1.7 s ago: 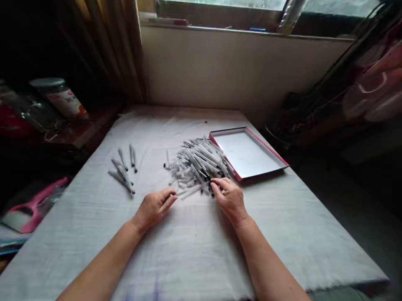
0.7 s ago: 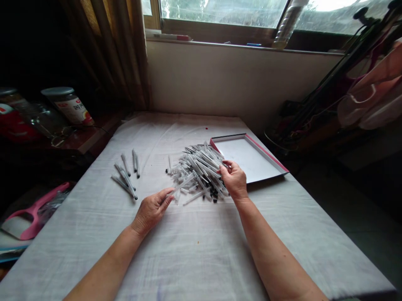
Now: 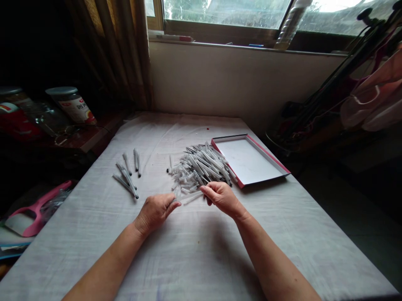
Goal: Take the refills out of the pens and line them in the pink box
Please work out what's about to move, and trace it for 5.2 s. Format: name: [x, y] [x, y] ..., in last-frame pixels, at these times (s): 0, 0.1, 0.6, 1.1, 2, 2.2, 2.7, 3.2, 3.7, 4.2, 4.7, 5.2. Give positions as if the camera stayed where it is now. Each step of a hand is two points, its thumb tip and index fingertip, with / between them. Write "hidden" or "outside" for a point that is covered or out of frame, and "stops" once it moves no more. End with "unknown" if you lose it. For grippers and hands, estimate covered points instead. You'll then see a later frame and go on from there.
translucent pen barrel: [185, 197] [195, 188] [222, 159] [218, 157] hidden hidden hidden hidden hidden hidden hidden hidden
translucent pen with black end: [138, 164] [138, 164] [138, 164] [138, 163] [184, 173] [188, 175] [180, 183] [189, 186] [189, 188] [190, 187] [192, 186] [194, 187]
left hand: [180, 201]/[171, 209] [177, 198]/[167, 210] [177, 184]/[174, 176] [142, 169]/[136, 173] [192, 188]/[188, 188] [193, 189]/[189, 181] [178, 182]/[175, 177] [173, 185]/[169, 184] [171, 181]/[171, 186] [172, 184]/[169, 201] [176, 187]/[174, 191] [177, 186]/[171, 205]
right hand: [198, 187]/[205, 200] [210, 179]/[213, 189] [231, 159]/[231, 160] [226, 167]/[225, 167] [191, 199]/[191, 194] [193, 196]/[194, 194] [201, 192]/[200, 194] [208, 187]/[209, 188] [208, 188]/[209, 186] stops

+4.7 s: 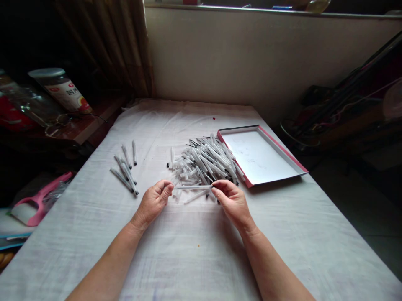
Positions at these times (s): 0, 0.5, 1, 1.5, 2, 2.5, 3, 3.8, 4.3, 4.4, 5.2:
translucent pen with black end: [192, 187] [194, 190] [193, 189] [191, 188] [194, 192] [176, 169] [188, 175] [235, 153] [227, 150] [227, 151] hidden
translucent pen with black end: [134, 153] [134, 153] [134, 153] [134, 153] [134, 153] [134, 153] [134, 153] [134, 153] [134, 153] [134, 153] [153, 157]
thin pen refill: hidden hidden hidden hidden [201, 192] [236, 156] [216, 163] hidden hidden hidden hidden
left hand: [175, 187]/[174, 190] [176, 186]/[169, 205] [175, 187]/[171, 195] [175, 186]/[172, 191] [176, 187]/[174, 193] [163, 177]/[163, 174] [174, 184]/[174, 179] [177, 181]/[178, 177] [178, 185]/[181, 174] [171, 179]/[174, 172] [150, 158]/[157, 161]
right hand: [212, 187]/[212, 185] [214, 188]/[214, 185] [222, 183]/[221, 180] [230, 188]/[226, 184] [215, 193]/[212, 194] [252, 163]/[248, 165] [225, 169]/[223, 178] [247, 156]/[244, 160] [234, 156]/[233, 160] [235, 157]/[234, 160] [216, 186]/[212, 186]

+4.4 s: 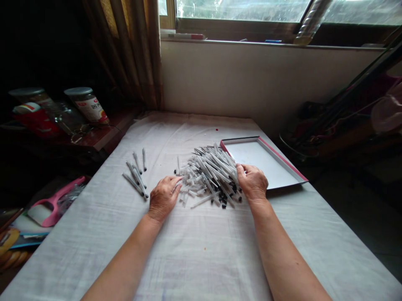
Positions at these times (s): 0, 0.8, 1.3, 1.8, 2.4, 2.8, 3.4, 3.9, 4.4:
translucent pen with black end: [144, 160] [162, 164] [198, 203] [197, 202] [197, 198] [198, 199] [197, 199] [193, 197] [195, 199]
left hand: [179, 184]/[181, 178] [161, 164]/[166, 167] [196, 201]/[198, 198] [197, 205]/[196, 196] [191, 201]/[189, 200] [190, 201]/[189, 201] [191, 205]/[190, 197] [185, 200]/[185, 202] [186, 203]/[186, 203]
right hand: [238, 165]/[237, 168] [222, 190]/[218, 191] [212, 200]/[208, 203] [213, 201]/[209, 200] [215, 199]/[212, 198] [216, 198]/[213, 197] [215, 198]/[212, 196] [212, 203]/[207, 200] [212, 199]/[208, 200]

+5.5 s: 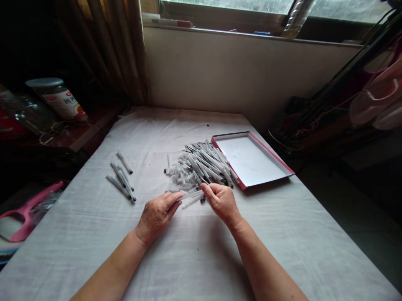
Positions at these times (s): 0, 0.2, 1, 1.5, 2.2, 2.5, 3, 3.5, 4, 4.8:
translucent pen with black end: [188, 195] [189, 196] [219, 156] [219, 155] hidden hidden hidden hidden hidden hidden
translucent pen with black end: [124, 163] [124, 163] [124, 163] [129, 160] [183, 187] [192, 197] stops
left hand: [179, 202]/[183, 195] [180, 203]/[182, 194] [180, 169]/[176, 168] [136, 164]/[140, 164] [176, 188]/[178, 185] [184, 200]/[186, 195] [185, 203]/[183, 198] [183, 202]/[181, 198] [181, 200]/[180, 199] [179, 200]/[180, 199]
right hand: [203, 184]/[206, 200] [201, 185]/[205, 201] [228, 154]/[227, 157] [226, 161]/[224, 162] [205, 192]/[200, 191] [202, 194]/[198, 197] [204, 194]/[200, 196] [204, 194]/[201, 193] [205, 195]/[201, 192] [212, 198]/[206, 195]

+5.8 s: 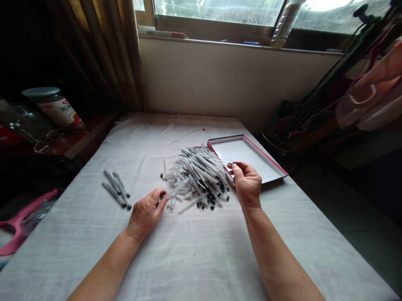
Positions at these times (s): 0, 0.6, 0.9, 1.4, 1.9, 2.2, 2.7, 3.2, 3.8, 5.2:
translucent pen with black end: [176, 190] [184, 193] [186, 200] [206, 177] [200, 163] hidden hidden hidden hidden hidden
translucent pen with black end: [121, 185] [121, 185] [121, 185] [121, 185] [121, 185] [121, 185] [121, 185] [130, 187] [181, 210] [185, 202]
thin pen refill: [217, 161] [208, 168] hidden hidden hidden hidden hidden hidden hidden hidden
left hand: [167, 197]/[165, 194] [174, 203]/[177, 196] [179, 207]/[181, 199] [168, 197]/[166, 212] [178, 176]/[178, 168] [150, 179]/[153, 175] [116, 186]/[129, 182] [126, 184]/[133, 187] [173, 210]/[177, 206] [171, 207]/[174, 205]
right hand: [234, 164]/[233, 163] [217, 173]/[215, 178] [193, 190]/[198, 205] [221, 177]/[218, 182] [208, 165]/[207, 162] [210, 169]/[210, 166] [205, 193]/[202, 189] [205, 199]/[201, 196] [195, 208]/[193, 214] [203, 201]/[201, 198]

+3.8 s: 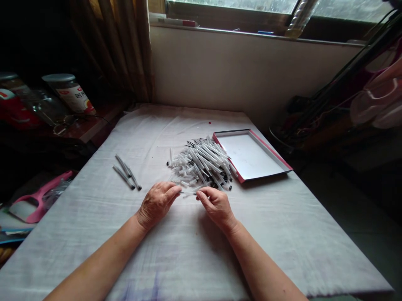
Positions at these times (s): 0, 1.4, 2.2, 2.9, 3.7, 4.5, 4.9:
translucent pen with black end: [185, 193] [189, 185] [188, 183] [189, 187] [174, 180] [158, 172] [159, 177]
thin pen refill: hidden hidden hidden [195, 186] [209, 172] [197, 160] [192, 154]
left hand: [178, 193]/[182, 190] [176, 190]/[178, 190] [176, 191]/[177, 191] [177, 193]/[178, 190] [159, 187]/[163, 182] [155, 182]/[156, 179] [159, 185]/[158, 188]
right hand: [199, 192]/[196, 198] [207, 187]/[204, 185] [208, 186]/[205, 181] [209, 192]/[206, 188] [224, 169]/[222, 170] [201, 165]/[201, 168] [193, 161]/[194, 162]

